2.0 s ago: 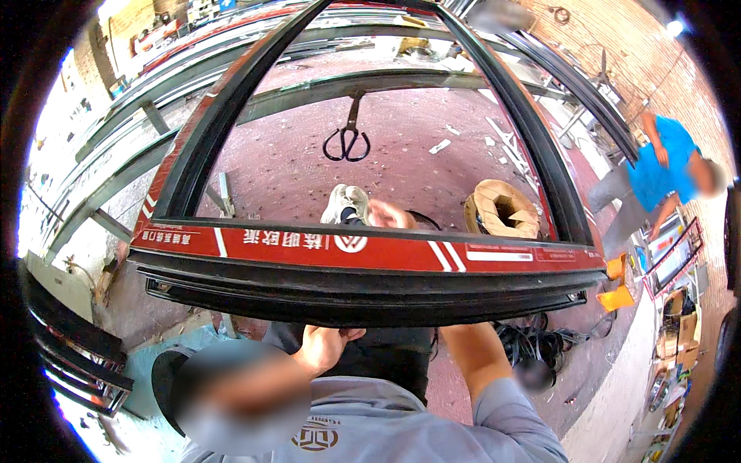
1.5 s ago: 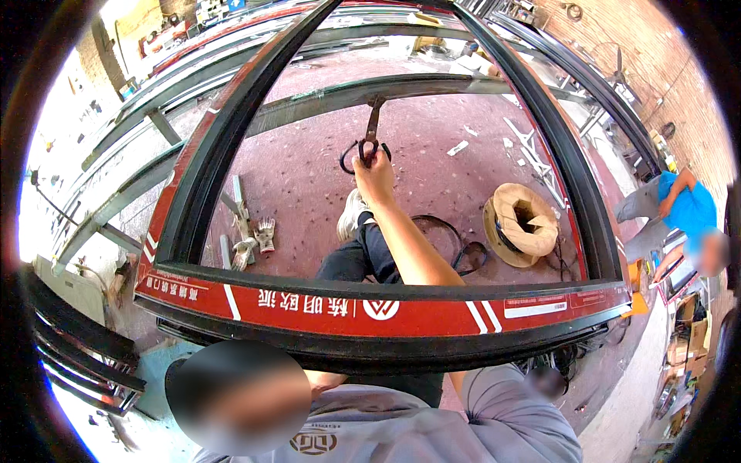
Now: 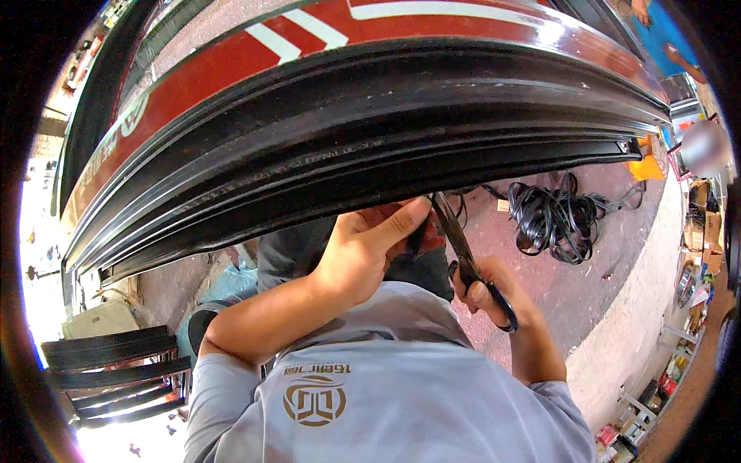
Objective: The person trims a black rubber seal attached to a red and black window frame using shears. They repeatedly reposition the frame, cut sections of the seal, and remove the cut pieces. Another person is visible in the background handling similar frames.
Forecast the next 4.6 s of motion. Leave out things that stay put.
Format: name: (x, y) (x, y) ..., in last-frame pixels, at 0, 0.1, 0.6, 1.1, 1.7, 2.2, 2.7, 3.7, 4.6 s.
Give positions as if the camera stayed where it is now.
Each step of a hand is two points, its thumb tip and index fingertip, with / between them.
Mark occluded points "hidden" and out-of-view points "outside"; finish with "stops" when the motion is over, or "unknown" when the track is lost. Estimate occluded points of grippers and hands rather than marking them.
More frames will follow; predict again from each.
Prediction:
black-handled metal shears: (468, 264) (466, 265) (463, 270) (460, 274) (453, 272) (451, 272) (449, 274) (448, 277) (447, 281)
black rubber seal strip: (418, 231) (415, 233) (402, 234) (410, 221) (404, 236) stops
left hand: (416, 202)/(422, 208) (409, 199)/(420, 206) (392, 199)/(412, 206) (400, 224)/(405, 222) (398, 215)/(408, 215) stops
right hand: (473, 294)/(465, 296) (474, 293)/(465, 298) (471, 291)/(463, 304) (440, 311)/(462, 282) (456, 298)/(458, 304) (463, 295)/(460, 309) (464, 295)/(456, 310) (463, 294)/(457, 317) (451, 303)/(450, 319)

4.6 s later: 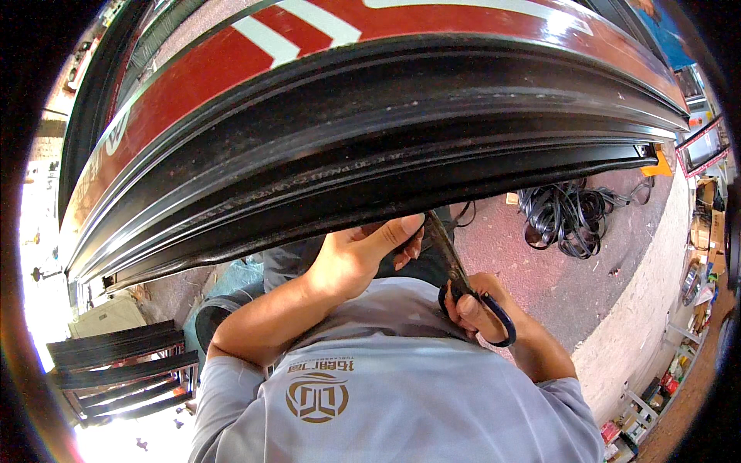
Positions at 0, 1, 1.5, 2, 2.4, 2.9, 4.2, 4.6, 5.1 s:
black-handled metal shears: (461, 285) (500, 246) (517, 226) (480, 256) (461, 273) (461, 273) (457, 278) (460, 271) (455, 278)
black rubber seal strip: (415, 237) (442, 230) (441, 246) (417, 237) (412, 234) stops
left hand: (412, 214)/(423, 212) (429, 234)/(420, 237) (433, 243)/(425, 245) (418, 215)/(421, 226) (410, 210)/(420, 210) (410, 211)/(421, 208) (408, 213)/(419, 214) (409, 210)/(422, 208) (409, 214)/(417, 206)
right hand: (465, 307)/(461, 320) (470, 251)/(455, 256) (499, 199)/(487, 208) (470, 254)/(463, 277) (466, 287)/(455, 302) (463, 288)/(454, 306) (443, 300)/(455, 309) (462, 288)/(458, 306) (456, 298)/(450, 310)

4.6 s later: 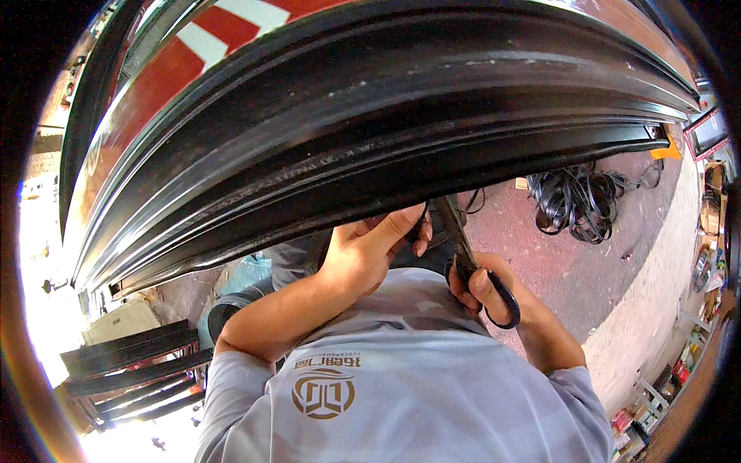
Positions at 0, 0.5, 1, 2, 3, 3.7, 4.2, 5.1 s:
black-handled metal shears: (467, 262) (461, 269) (470, 261) (466, 269) (462, 266) (463, 264) (464, 264) (482, 253)
black rubber seal strip: (417, 227) (413, 228) (410, 221) (406, 226) (409, 232) (408, 232) (415, 226) (392, 231)
left hand: (411, 200)/(425, 197) (411, 204)/(419, 195) (398, 190)/(416, 197) (402, 199)/(414, 199) (408, 204)/(418, 202) (409, 206)/(415, 197) (408, 203)/(418, 201) (380, 219)/(386, 236)
right hand: (468, 280)/(466, 297) (462, 291)/(458, 301) (478, 268)/(460, 292) (447, 290)/(460, 298) (450, 280)/(458, 292) (451, 282)/(461, 287) (465, 283)/(458, 289) (435, 272)/(449, 257)

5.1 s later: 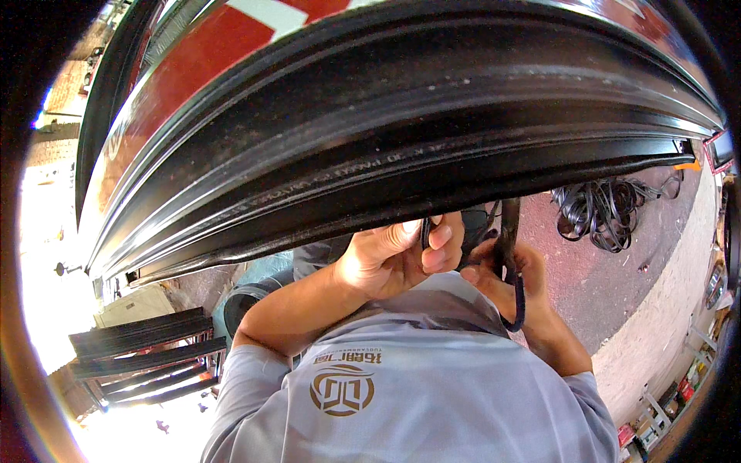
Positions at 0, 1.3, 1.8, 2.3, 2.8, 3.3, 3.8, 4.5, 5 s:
black-handled metal shears: (508, 257) (491, 255) (500, 256) (507, 259) (493, 274) (488, 276) stops
black rubber seal strip: (425, 233) (442, 237) (437, 235) (434, 233) (434, 235) (434, 237) stops
left hand: (415, 220)/(418, 237) (434, 205)/(446, 200) (432, 206)/(443, 201) stops
right hand: (461, 274)/(476, 260) (470, 276)/(477, 275) (486, 275)/(481, 268) (499, 282)/(484, 279) (480, 297)/(488, 296) (483, 297)/(486, 299) (484, 303)/(479, 301) (481, 302)/(481, 302) (472, 301)/(476, 304)

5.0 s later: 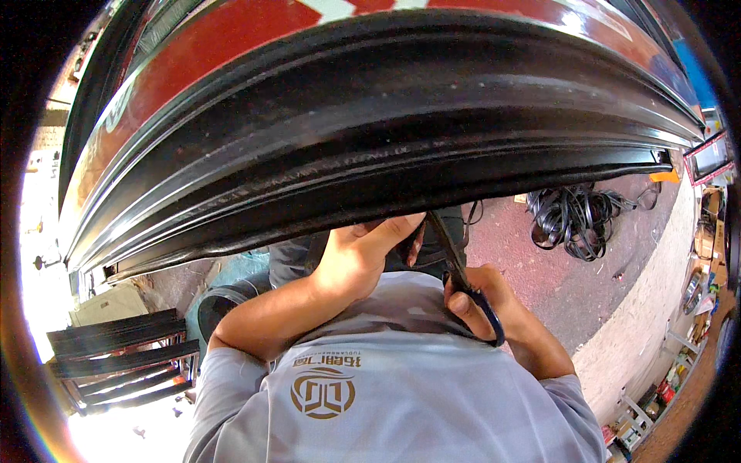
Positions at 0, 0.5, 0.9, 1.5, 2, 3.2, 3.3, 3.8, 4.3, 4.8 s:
black-handled metal shears: (461, 282) (462, 280) (458, 281) (464, 274) (462, 285) (459, 278) (466, 263) (345, 65) outside outside
black rubber seal strip: (409, 243) (413, 243) (411, 243) (412, 236) (414, 232) (420, 236) (420, 230) hidden hidden hidden
left hand: (414, 209)/(422, 210) (417, 210)/(425, 211) (417, 210)/(422, 211) (410, 202)/(419, 210) (402, 200)/(421, 205) (416, 204)/(427, 214) (413, 204)/(428, 217) (326, 183)/(354, 162) (327, 219)/(332, 198) (281, 207)/(285, 188)
right hand: (450, 304)/(453, 308) (464, 298)/(453, 303) (448, 298)/(452, 303) (468, 286)/(452, 300) (455, 306)/(456, 306) (443, 286)/(449, 294) (446, 270)/(453, 284) (430, 125)/(431, 122) (282, 33)/(312, 2) (332, 209)/(332, 178)

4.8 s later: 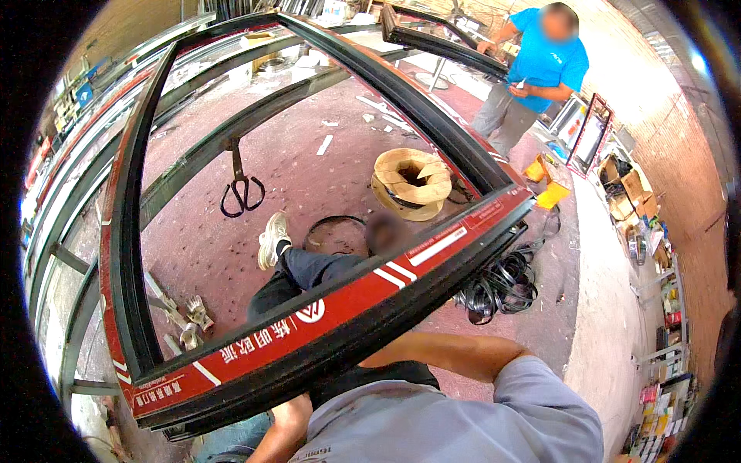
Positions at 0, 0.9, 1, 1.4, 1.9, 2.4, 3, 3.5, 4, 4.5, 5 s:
black rubber seal strip: hidden hidden hidden (391, 340) (391, 337) (385, 331) (386, 331) (381, 340) (388, 329) (411, 329) (422, 321)
red and black window frame: (353, 313) (200, 366) (198, 364) (184, 349) (184, 345) (180, 339) (176, 344) (190, 339) (188, 335) (199, 329) (206, 329)
left hand: (280, 368)/(276, 353) (401, 380)/(409, 365) (402, 378)/(410, 365) (402, 371)/(404, 369) (397, 365)/(403, 352) (387, 352)/(397, 334) (390, 348)/(399, 335) (384, 359)/(397, 330) (392, 345)/(405, 345) (417, 332)/(455, 352) (417, 313)/(459, 328)
right hand: (329, 355)/(320, 335) (203, 430)/(203, 422) (195, 426)/(196, 417) (168, 408)/(181, 390) (168, 396)/(176, 383) (158, 393)/(141, 363) (154, 401)/(121, 356) (175, 406)/(162, 359) (163, 401)/(168, 359) (183, 406)/(186, 348) (189, 404)/(204, 352)

